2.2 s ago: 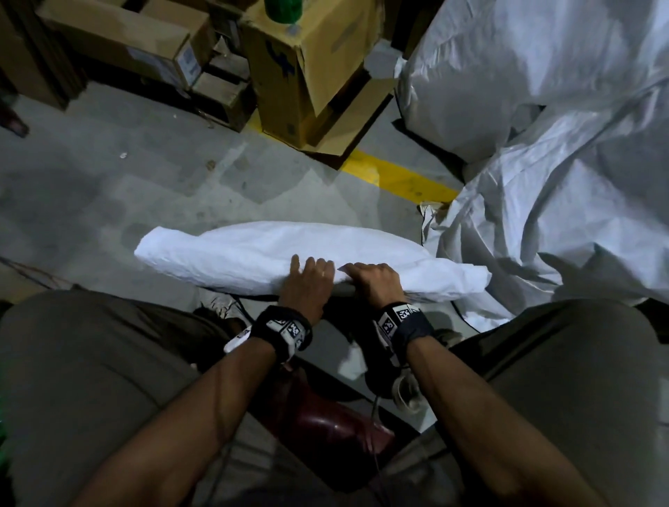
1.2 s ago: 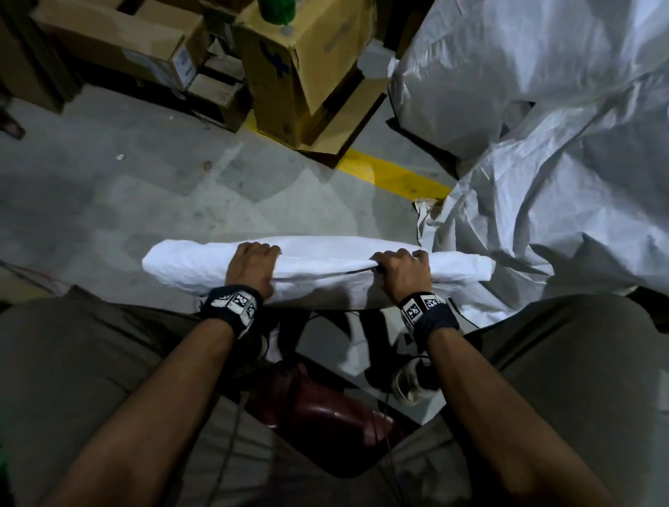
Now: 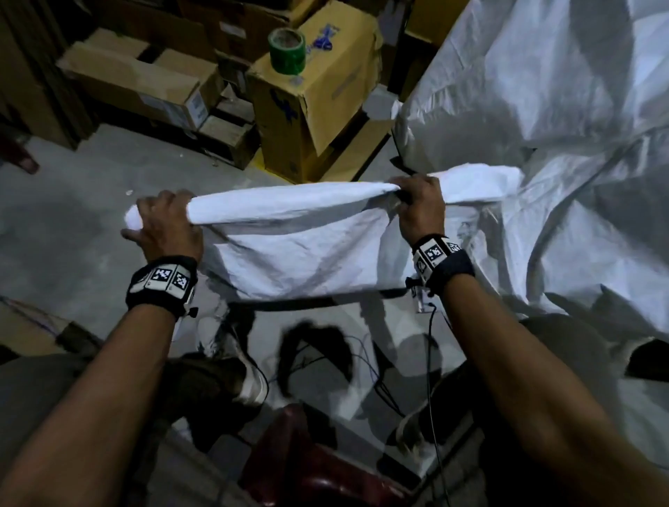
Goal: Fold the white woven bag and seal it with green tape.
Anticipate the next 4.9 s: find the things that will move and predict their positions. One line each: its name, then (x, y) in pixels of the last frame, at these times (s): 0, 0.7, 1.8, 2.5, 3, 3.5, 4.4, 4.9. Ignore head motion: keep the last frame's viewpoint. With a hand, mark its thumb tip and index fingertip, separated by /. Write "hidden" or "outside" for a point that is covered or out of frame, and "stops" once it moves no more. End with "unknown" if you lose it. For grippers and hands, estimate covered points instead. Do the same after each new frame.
white woven bag: (314, 235) (332, 265) (327, 256) (325, 262) (323, 265) (324, 274) (318, 272) (324, 275)
left hand: (189, 234)/(192, 204) (247, 308)/(240, 292) (311, 294)/(311, 270) (355, 304)/(347, 311) (266, 259)/(269, 273) (252, 278)/(243, 293) (242, 304)/(245, 307) unknown
right hand: (401, 195)/(390, 185) (402, 300)/(394, 285) (382, 266)/(410, 277) (358, 277)/(368, 294) (353, 282)/(359, 288) (359, 291)/(369, 293) (411, 263)/(409, 285) (422, 270)/(421, 275)

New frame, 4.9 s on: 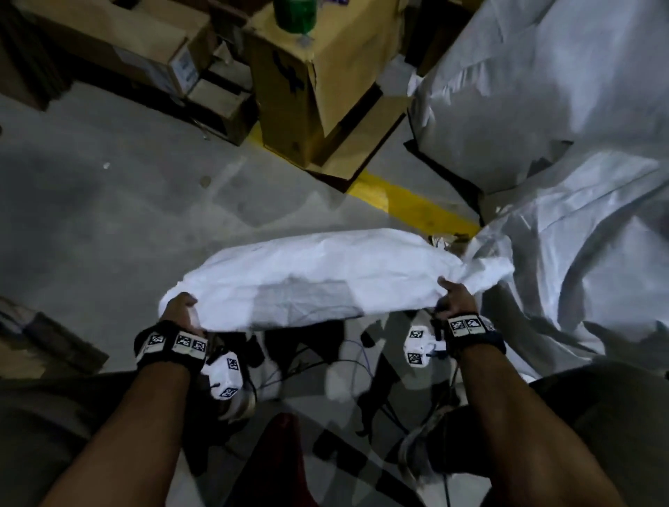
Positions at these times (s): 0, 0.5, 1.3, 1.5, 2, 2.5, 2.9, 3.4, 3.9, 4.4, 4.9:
white woven bag: (326, 278) (326, 228) (340, 200) (340, 228) (342, 223) (326, 215) (312, 191) (311, 197) (331, 237) (340, 233) (338, 233)
green tape roll: (295, 14) (295, 14) (295, 14) (295, 14) (295, 14) (295, 14) outside (283, 42) (346, 248) (346, 239) (330, 242)
right hand: (439, 280)/(438, 286) (460, 194)/(465, 191) (451, 167)/(441, 183) (370, 239)/(360, 255) (302, 267)/(312, 276) (313, 228)/(344, 249) (271, 8)/outside (277, 50)/(290, 39) (335, 240)/(335, 242) (326, 254)/(331, 253) (301, 268)/(303, 257)

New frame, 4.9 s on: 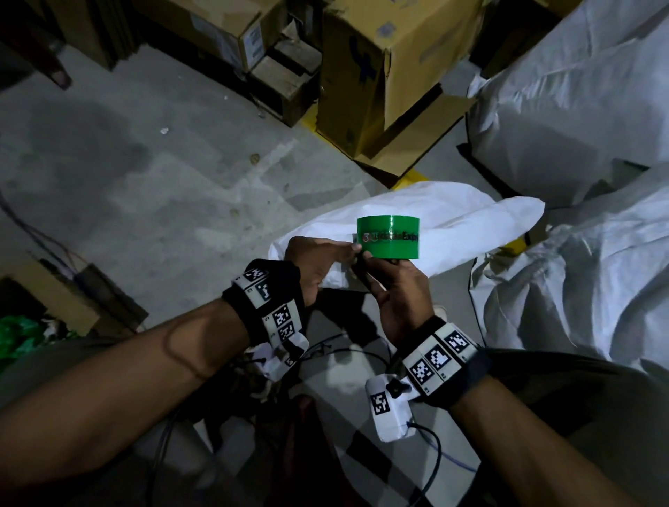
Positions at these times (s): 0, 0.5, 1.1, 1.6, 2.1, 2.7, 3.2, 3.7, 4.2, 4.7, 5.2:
white woven bag: (406, 230) (404, 223) (414, 226) (411, 235) (402, 254) (388, 268) stops
green tape roll: (388, 237) (381, 253) (385, 259) (392, 287) (372, 282) (341, 329) (336, 321) (331, 317) (331, 289) (312, 303) (316, 299)
left hand: (363, 253)/(356, 249) (344, 262)/(353, 258) (346, 269)/(359, 259) (335, 259)/(339, 246) (309, 321)/(310, 327) (301, 337)/(309, 330) (314, 318)/(308, 330) (312, 318)/(312, 326) (299, 327)/(307, 333) (282, 319)/(290, 320) (295, 314)/(296, 318)
right hand: (364, 260)/(364, 249) (375, 259)/(393, 237) (373, 247)/(394, 224) (373, 264)/(382, 268) (336, 276)/(344, 270) (304, 307)/(325, 314) (305, 292)/(313, 302) (318, 322)/(328, 305) (316, 288)/(321, 280) (292, 302)/(300, 295) (295, 306)/(304, 285)

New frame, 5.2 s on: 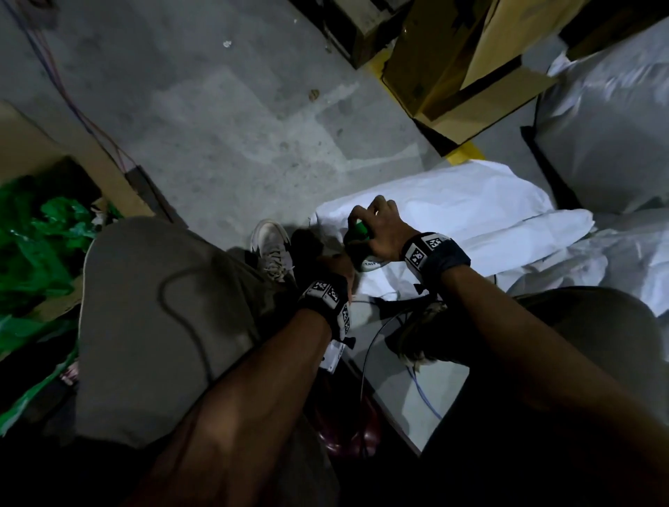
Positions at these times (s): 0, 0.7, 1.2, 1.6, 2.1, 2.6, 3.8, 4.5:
white woven bag: (445, 222) (441, 216) (440, 220) (439, 220) (442, 218) (439, 221) (435, 220) (427, 226)
green tape roll: (364, 243) (371, 224) (374, 239) (364, 235) (394, 221) (384, 244) (445, 219) (421, 236)
left hand: (341, 253)/(344, 255) (340, 237)/(336, 248) (336, 228)/(340, 238) (339, 235)/(334, 235) (344, 243)/(343, 241) (348, 272)/(349, 262) (361, 275)/(346, 259) (354, 274)/(335, 257)
right hand: (347, 243)/(356, 226) (350, 227)/(372, 205) (373, 239)/(379, 217) (350, 246)/(370, 219) (372, 239)/(396, 212) (377, 255)/(387, 229) (418, 232)/(445, 212) (410, 248)/(435, 234)

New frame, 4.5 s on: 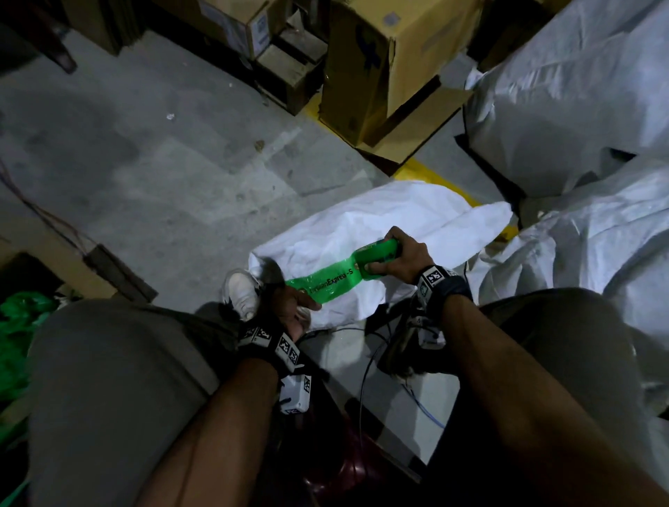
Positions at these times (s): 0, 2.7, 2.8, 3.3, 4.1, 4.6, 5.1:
white woven bag: (378, 246) (370, 254) (368, 255) (347, 250) (323, 250) stops
green tape roll: (375, 256) (382, 262) (382, 262) (349, 267) (301, 276) (333, 264) (351, 269)
left hand: (321, 305)/(300, 292) (311, 313)/(292, 309) (304, 314)/(286, 308) (250, 266)/(236, 263) (285, 300)/(282, 272) (283, 306)/(285, 271) (305, 300)/(303, 281)
right hand: (368, 269)/(388, 251) (371, 275)/(376, 250) (367, 278)/(381, 247) (340, 273)/(360, 258) (300, 276)/(306, 264) (322, 271)/(330, 263) (334, 267)/(349, 266)

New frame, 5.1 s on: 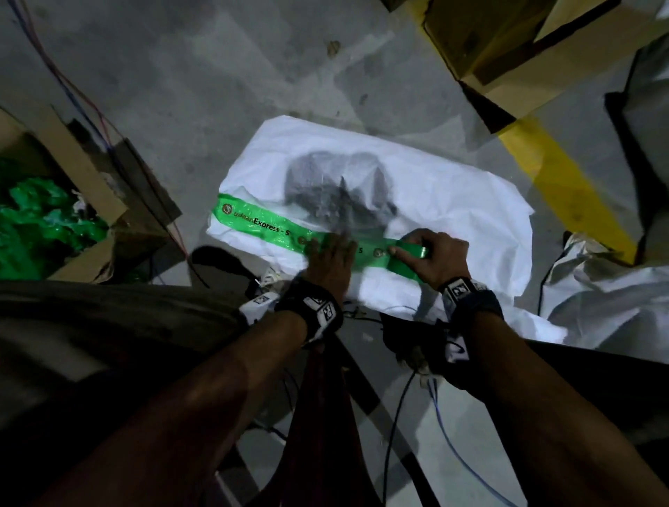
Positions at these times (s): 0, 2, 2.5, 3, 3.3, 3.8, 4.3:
white woven bag: (376, 217) (298, 216) (277, 221) (299, 213) (301, 214) (303, 215) (312, 226)
green tape roll: (410, 255) (369, 252) (343, 281) (357, 272) (348, 274) (383, 346) (395, 332)
left hand: (343, 274)/(345, 248) (299, 231)/(311, 235) (294, 282)/(277, 277) (303, 257)/(297, 258) unknown
right hand: (391, 247)/(408, 248) (374, 279)/(382, 225) (330, 295)/(342, 241) (362, 286)/(366, 225) (340, 291)/(359, 230) (380, 348)/(362, 310) (387, 339)/(381, 299)

